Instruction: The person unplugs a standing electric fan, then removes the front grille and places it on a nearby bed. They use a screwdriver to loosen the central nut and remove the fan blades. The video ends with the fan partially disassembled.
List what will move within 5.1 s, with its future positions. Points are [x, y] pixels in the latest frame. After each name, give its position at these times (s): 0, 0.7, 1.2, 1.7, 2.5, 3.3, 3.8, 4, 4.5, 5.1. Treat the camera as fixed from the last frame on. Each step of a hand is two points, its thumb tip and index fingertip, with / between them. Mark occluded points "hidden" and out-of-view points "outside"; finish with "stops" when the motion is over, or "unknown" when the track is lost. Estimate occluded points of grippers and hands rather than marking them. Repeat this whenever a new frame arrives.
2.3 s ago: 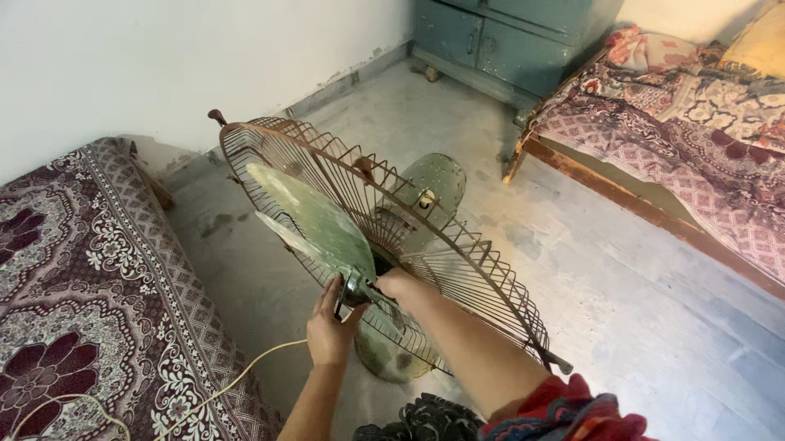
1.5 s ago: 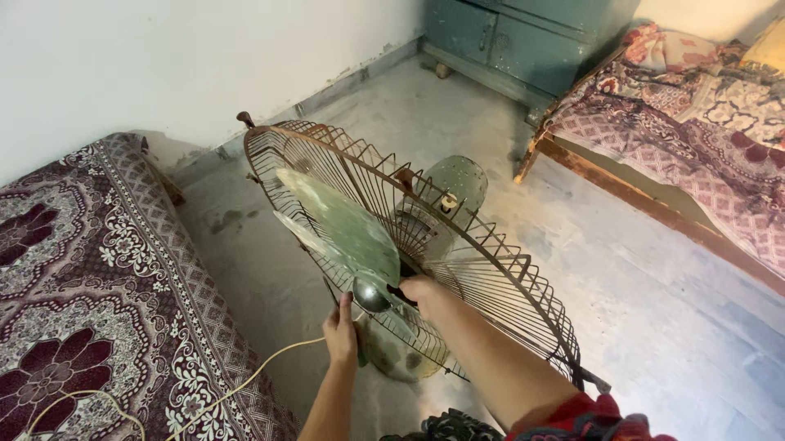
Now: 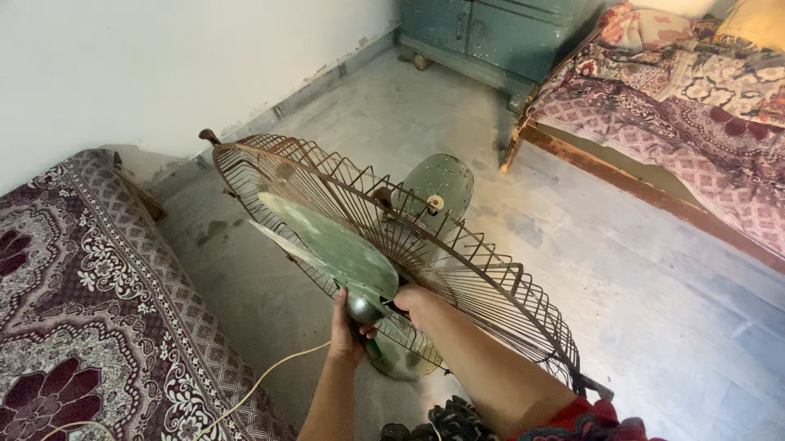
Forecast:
green-handled screwdriver: [365, 342] [369, 345] [346, 322] [357, 320] [353, 323] [352, 327] [352, 322] [350, 321] [345, 316] [343, 324]
left hand: [341, 288]/[367, 297] [344, 291]/[369, 302] [377, 307]/[352, 298] [389, 308]/[360, 298] [386, 306]/[357, 296] [387, 313]/[355, 301] [384, 309]/[355, 299] [381, 308]/[352, 299] [377, 304]/[348, 294] [378, 305]/[345, 295]
right hand: [389, 293]/[382, 296] [388, 295]/[381, 299] [387, 291]/[379, 296] [387, 289]/[378, 295] [390, 292]/[381, 299] [391, 294]/[383, 301] [380, 275]/[373, 284] [372, 266]/[365, 276] [381, 277]/[377, 288] [420, 332]/[411, 309]

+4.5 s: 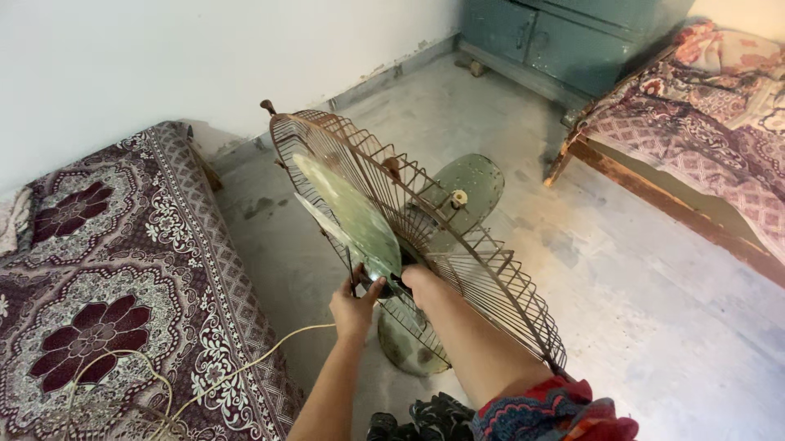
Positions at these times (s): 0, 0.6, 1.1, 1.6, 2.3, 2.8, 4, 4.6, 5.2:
green-handled screwdriver: [353, 287] [351, 293] [380, 320] [401, 321] hidden hidden hidden hidden hidden
pedestal fan with green blades: [399, 239] [397, 245] [415, 245] [423, 261] [399, 258] [392, 251] [396, 249] stops
left hand: [384, 280]/[360, 268] [385, 281]/[357, 268] [382, 298]/[387, 288] [399, 316]/[421, 297] [331, 285]/[364, 284] [361, 311]/[391, 306] [368, 301]/[393, 289] [361, 300]/[398, 293] [361, 300]/[400, 292]
right hand: [395, 262]/[389, 273] [419, 312]/[415, 290] [415, 275]/[418, 254] [436, 361]/[430, 303] [453, 347]/[449, 302] [432, 338]/[433, 308] [418, 311]/[411, 293] stops

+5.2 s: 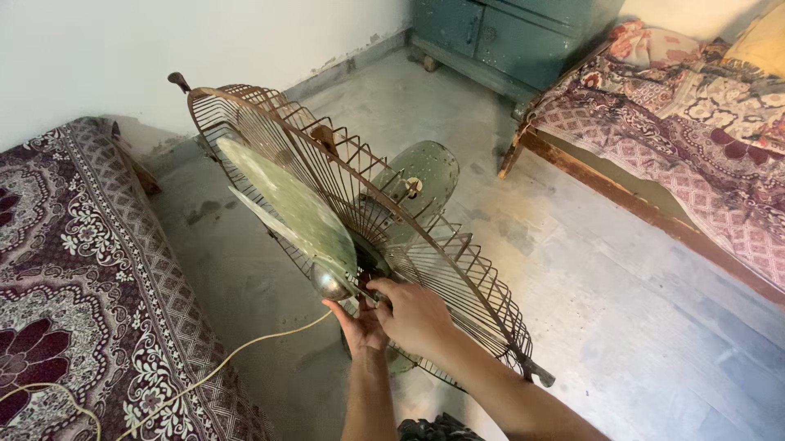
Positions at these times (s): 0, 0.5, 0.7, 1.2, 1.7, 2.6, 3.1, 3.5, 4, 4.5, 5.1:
pedestal fan with green blades: [358, 241] [358, 243] [358, 243] [354, 242] [357, 239] [367, 233] [376, 232] [379, 234] [371, 232] stops
left hand: [323, 304]/[365, 291] [324, 305]/[368, 289] [324, 302]/[372, 289] [323, 301]/[375, 287] [324, 309]/[370, 301] [352, 274]/[322, 267] [355, 276]/[328, 260] [354, 277]/[327, 262] stops
right hand: [380, 306]/[374, 286] [391, 309]/[380, 284] [388, 315]/[380, 285] [397, 322]/[392, 287] [386, 351]/[381, 318] [374, 266]/[373, 274] [357, 252]/[355, 256] [369, 264]/[367, 271] [364, 266]/[361, 267] [368, 265]/[366, 260] [369, 281]/[375, 272]

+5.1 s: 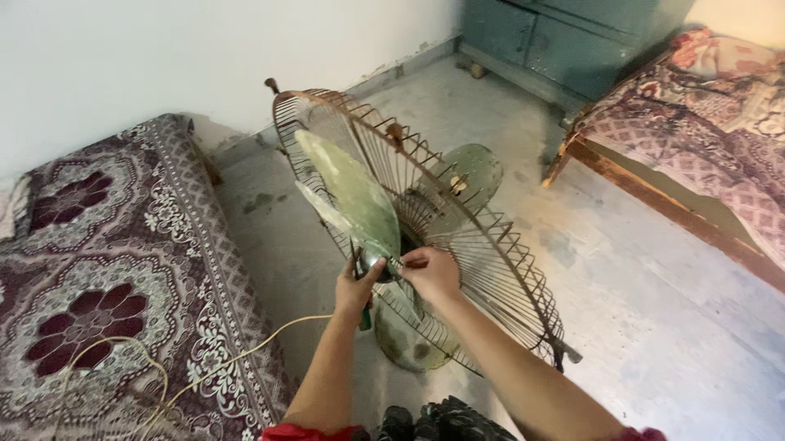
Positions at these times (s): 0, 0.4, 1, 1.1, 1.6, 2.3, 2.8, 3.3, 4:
green-handled screwdriver: [358, 279] [332, 278] [312, 432] outside outside outside outside outside hidden
small metal bolt: [400, 263] [401, 257] [413, 360] [403, 381] outside [224, 433] outside hidden hidden
pedestal fan with green blades: [405, 228] [430, 238] stops
left hand: [384, 261]/[359, 254] [360, 259]/[368, 260] [400, 378]/[391, 363] [392, 406]/[379, 389] outside outside outside outside [338, 315]/[313, 284]
right hand: [401, 270]/[407, 262] [407, 269]/[411, 255] [428, 373]/[435, 339] [419, 387]/[418, 353] outside [224, 432]/[226, 425] outside/[244, 440] [253, 431]/[247, 422] [388, 300]/[401, 269]

